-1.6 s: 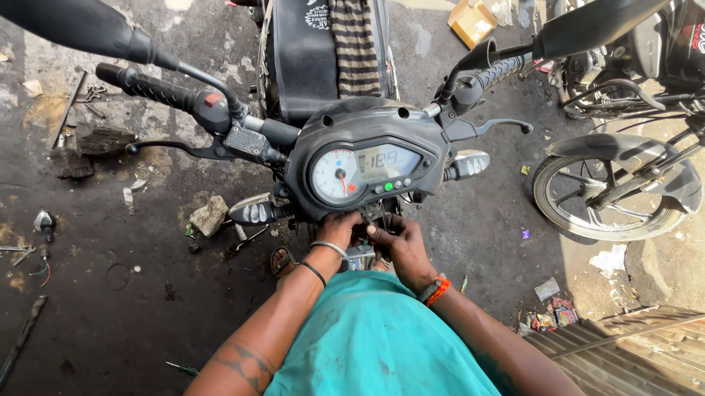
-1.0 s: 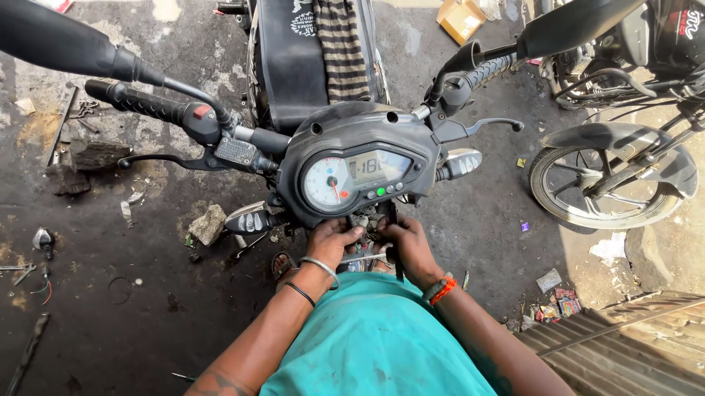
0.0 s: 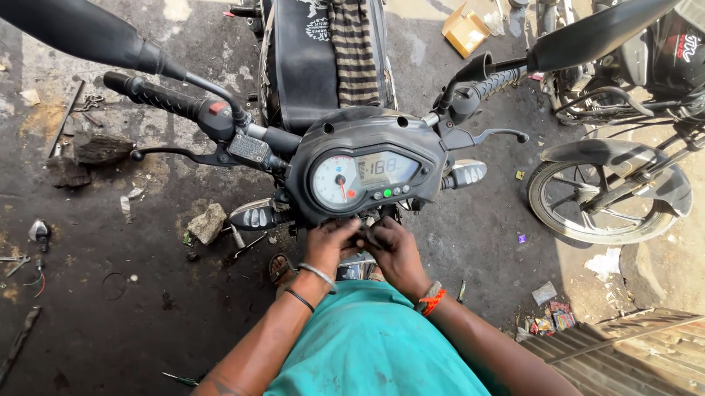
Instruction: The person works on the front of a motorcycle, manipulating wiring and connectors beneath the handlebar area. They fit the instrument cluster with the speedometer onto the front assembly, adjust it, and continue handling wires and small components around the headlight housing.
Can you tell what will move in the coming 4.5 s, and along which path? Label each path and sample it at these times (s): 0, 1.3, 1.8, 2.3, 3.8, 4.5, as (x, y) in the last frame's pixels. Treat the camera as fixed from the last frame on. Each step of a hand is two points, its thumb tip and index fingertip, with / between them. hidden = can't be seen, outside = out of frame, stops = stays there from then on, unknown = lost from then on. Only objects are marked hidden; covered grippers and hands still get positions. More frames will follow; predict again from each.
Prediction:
flat dark metal cutting blade: hidden (394, 225) (376, 219) (370, 287) hidden (382, 248)
left hand: (351, 229)/(354, 224) (348, 225)/(352, 222) (347, 229)/(353, 227) (342, 215)/(353, 215) (351, 213)/(356, 207) (352, 139)/(314, 106)
right hand: (362, 245)/(369, 243) (382, 230)/(378, 217) (368, 229)/(362, 217) (375, 279)/(365, 267) (358, 176)/(342, 122) (419, 180)/(390, 183)

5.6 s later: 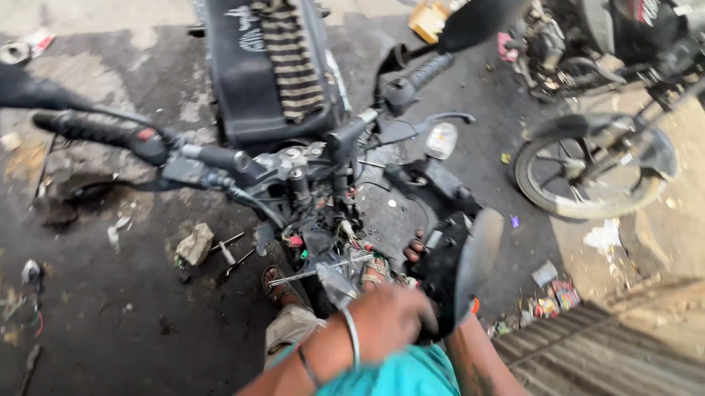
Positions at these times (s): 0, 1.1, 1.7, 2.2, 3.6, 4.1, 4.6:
black instrument cluster with speedometer and turn signals: (454, 255) (468, 271) (472, 235) (519, 240) (302, 58) (273, 57) (286, 41)
wiring harness with white connector: (347, 230) (357, 228) (329, 251) (320, 273) hidden hidden (293, 242)
left hand: (414, 324)/(428, 324) (360, 221)/(363, 226) (340, 238)/(345, 236) (328, 256)/(332, 254) unknown
right hand: (445, 239)/(422, 236) (485, 258)/(459, 257) (510, 222)/(486, 218) (474, 126)/(441, 120) outside/(326, 22) (269, 42)/(297, 42) (326, 247)/(326, 228)

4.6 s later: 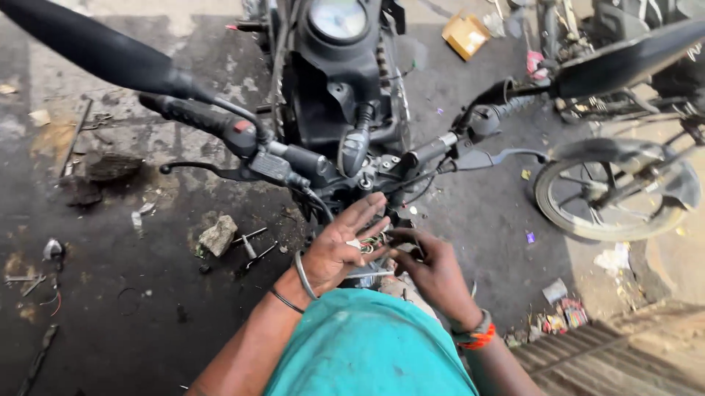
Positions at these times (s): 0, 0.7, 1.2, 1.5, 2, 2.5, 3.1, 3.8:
flat dark metal cutting blade: hidden hidden (375, 270) (350, 292) (398, 298) (371, 300) (410, 273) (375, 301)
wiring harness with white connector: (357, 245) (367, 268) (368, 294) (370, 295) (380, 301) (382, 305) (372, 306) (367, 309)
left hand: (360, 264)/(381, 200) (362, 270)/(357, 256) (360, 291)/(363, 282) (366, 298)/(370, 285) (372, 307)/(379, 291) (372, 309)/(378, 293) (358, 306)/(367, 298) (363, 313)/(351, 279)
right hand: (393, 252)/(390, 233) (386, 267)/(384, 255) (393, 286)/(387, 276) (383, 301)/(389, 294) (416, 303)/(417, 300) (402, 307)/(399, 302) (430, 288)/(425, 283) (404, 306)/(401, 301)

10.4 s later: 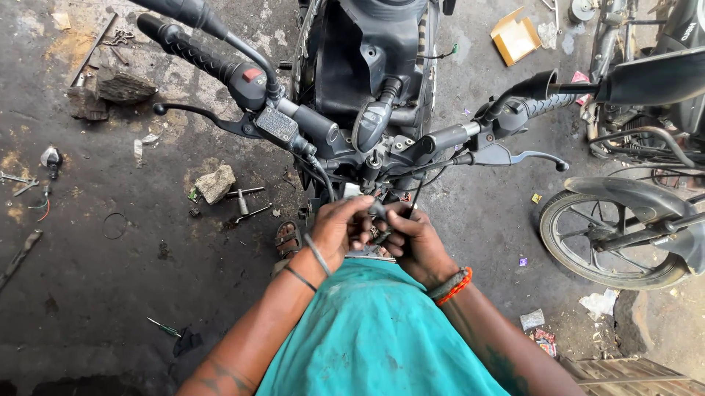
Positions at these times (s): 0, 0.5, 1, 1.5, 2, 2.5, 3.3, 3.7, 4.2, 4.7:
flat dark metal cutting blade: (418, 192) (390, 214) (387, 209) (406, 184) (422, 192) (408, 205) (409, 199) (424, 181) hidden hidden
wiring harness with white connector: (352, 192) (365, 202) (372, 212) (380, 189) (390, 162) (395, 167) (392, 184) (387, 153) (404, 120) (394, 141)
left hand: (364, 199)/(367, 209) (380, 206)/(380, 207) (387, 220)/(388, 218) (386, 207)/(385, 210) (401, 167)/(402, 181) (402, 177)/(399, 192) (398, 192)/(394, 202) (395, 155)/(398, 167) (406, 131)/(412, 158) (396, 153)/(401, 164)
right hand: (390, 216)/(384, 216) (377, 230)/(399, 217) (394, 236)/(399, 233) (387, 218)/(392, 230) (398, 205)/(397, 220) (400, 212)/(400, 228) (386, 221)/(389, 231) (395, 202)/(398, 216) (468, 220)/(459, 228) (442, 208)/(447, 192)

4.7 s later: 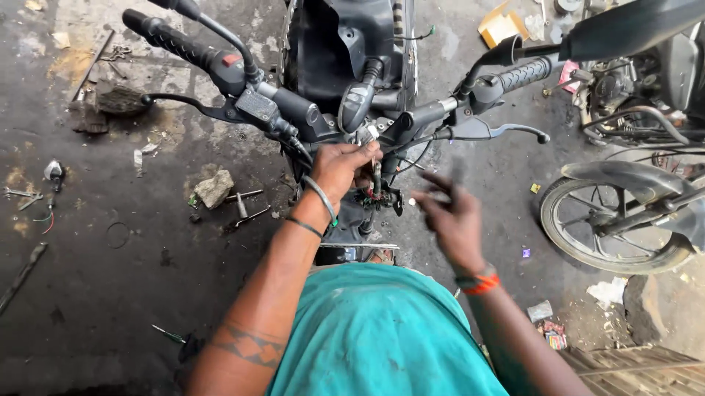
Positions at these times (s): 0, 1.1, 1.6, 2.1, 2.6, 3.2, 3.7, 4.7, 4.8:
flat dark metal cutting blade: hidden (393, 171) (417, 178) (419, 178) (388, 183) (351, 150) stops
wiring harness with white connector: (369, 134) (377, 161) (393, 142) (391, 142) (351, 143) (367, 128) (384, 146) (355, 127) (354, 125)
left hand: (372, 145)/(378, 156) (381, 171)/(377, 184) (404, 146)/(399, 165) (400, 151)/(393, 170) (366, 176)/(370, 184) (350, 168)/(341, 144) (350, 166)/(337, 139) (347, 162)/(338, 141) (346, 161)/(338, 141)
right hand: (421, 196)/(426, 180) (386, 196)/(389, 208) (400, 190)/(398, 202) (402, 189)/(400, 200) (382, 199)/(379, 194) (369, 174)/(379, 181) (374, 195)/(368, 176) (380, 182)/(381, 176) (378, 185)/(376, 176)

